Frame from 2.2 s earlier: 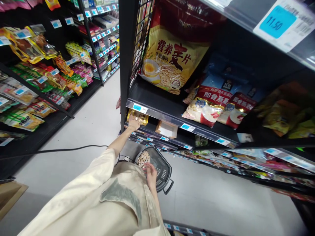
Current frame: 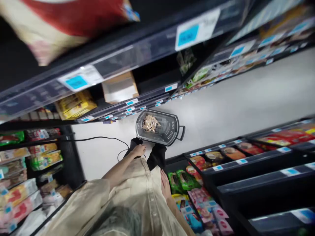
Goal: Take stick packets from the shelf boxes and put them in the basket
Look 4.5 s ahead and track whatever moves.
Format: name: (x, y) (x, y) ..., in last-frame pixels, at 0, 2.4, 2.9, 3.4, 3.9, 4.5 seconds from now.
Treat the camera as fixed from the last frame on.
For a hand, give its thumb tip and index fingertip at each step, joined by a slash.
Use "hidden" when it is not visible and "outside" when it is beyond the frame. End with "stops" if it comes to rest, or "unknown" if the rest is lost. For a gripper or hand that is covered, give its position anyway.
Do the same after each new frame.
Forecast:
beige stick packet: hidden hidden (142, 152) (112, 159) (101, 150) (112, 146)
left hand: (144, 151)/(146, 150) (152, 156)/(156, 151) (140, 171)/(146, 159) (108, 150)/(118, 144) (93, 141)/(106, 138) (97, 136)/(111, 128)

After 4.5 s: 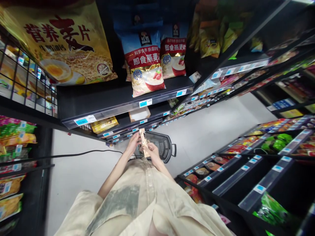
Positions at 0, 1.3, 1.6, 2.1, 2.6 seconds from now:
beige stick packet: (144, 142) (156, 146) (144, 116) (140, 114) (138, 113)
left hand: (139, 133)/(141, 132) (152, 143)/(155, 144) (147, 118)/(148, 119) (139, 120)/(140, 114) (141, 122)/(140, 116)
right hand: (143, 147)/(145, 146) (161, 148)/(159, 147) (170, 152)/(167, 152) (171, 157)/(167, 158) (172, 160)/(169, 160)

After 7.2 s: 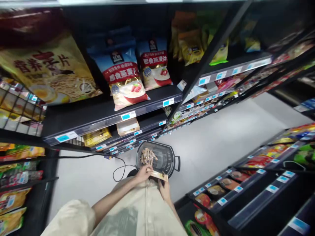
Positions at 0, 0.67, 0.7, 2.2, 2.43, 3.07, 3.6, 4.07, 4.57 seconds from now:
beige stick packet: (158, 175) (129, 152) (127, 153) (124, 156) (124, 158) (135, 158) (138, 141) (128, 124) (129, 126)
left hand: (150, 174)/(152, 172) (124, 158)/(125, 154) (123, 158)/(126, 154) (122, 155)/(127, 149) (122, 157)/(127, 151) (132, 162)/(133, 161) (133, 141)/(136, 141) (128, 126)/(129, 122) (130, 131)/(130, 126)
right hand: (158, 178)/(158, 174) (139, 154)/(138, 155) (138, 154)/(137, 155) (135, 165)/(134, 169) (138, 166)/(134, 168) (136, 163)/(139, 160) (146, 165)/(147, 163) (153, 167)/(152, 166) (154, 169)/(153, 167)

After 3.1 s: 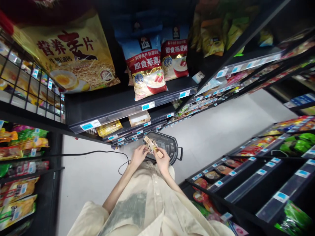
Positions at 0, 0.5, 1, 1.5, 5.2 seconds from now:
beige stick packet: (152, 146) (152, 131) (140, 116) (139, 118) hidden
left hand: (149, 150)/(150, 149) (148, 131)/(151, 131) (140, 118)/(141, 113) (141, 123)/(140, 118) (167, 153)/(168, 155)
right hand: (155, 151)/(156, 149) (164, 153)/(163, 151) (169, 155)/(166, 153) (169, 156)/(167, 155) (175, 177)/(172, 173)

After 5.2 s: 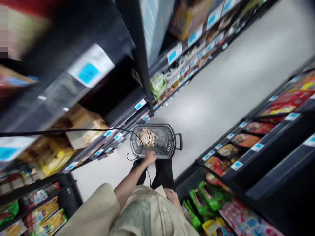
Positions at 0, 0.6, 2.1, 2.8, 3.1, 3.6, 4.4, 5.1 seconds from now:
beige stick packet: hidden (126, 197) (62, 217) (69, 215) (76, 210) (78, 206) (76, 142) (92, 132)
left hand: (154, 156)/(156, 157) (121, 195)/(128, 186) (37, 214)/(50, 196) (25, 225)/(54, 194) (43, 221)/(63, 191) (49, 213)/(66, 187) (81, 150)/(86, 150) (94, 134)/(92, 128)
right hand: (162, 196)/(158, 191) (121, 193)/(122, 184) outside/(82, 212) (72, 222)/(88, 208) (95, 205)/(93, 213) (84, 207)/(91, 196) (117, 204)/(124, 192) (137, 204)/(141, 194)

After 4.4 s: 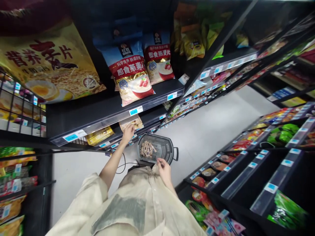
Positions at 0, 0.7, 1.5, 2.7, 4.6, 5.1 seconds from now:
beige stick packet: hidden hidden hidden hidden (143, 154) (164, 159)
left hand: (133, 130)/(135, 130) (133, 125)/(131, 122) (134, 128)/(131, 124) (146, 152)/(145, 147) (146, 156)/(144, 154) (164, 156)/(164, 157)
right hand: (157, 161)/(156, 160) (167, 164)/(165, 166) (164, 167)/(162, 166) (167, 184)/(162, 182) unknown

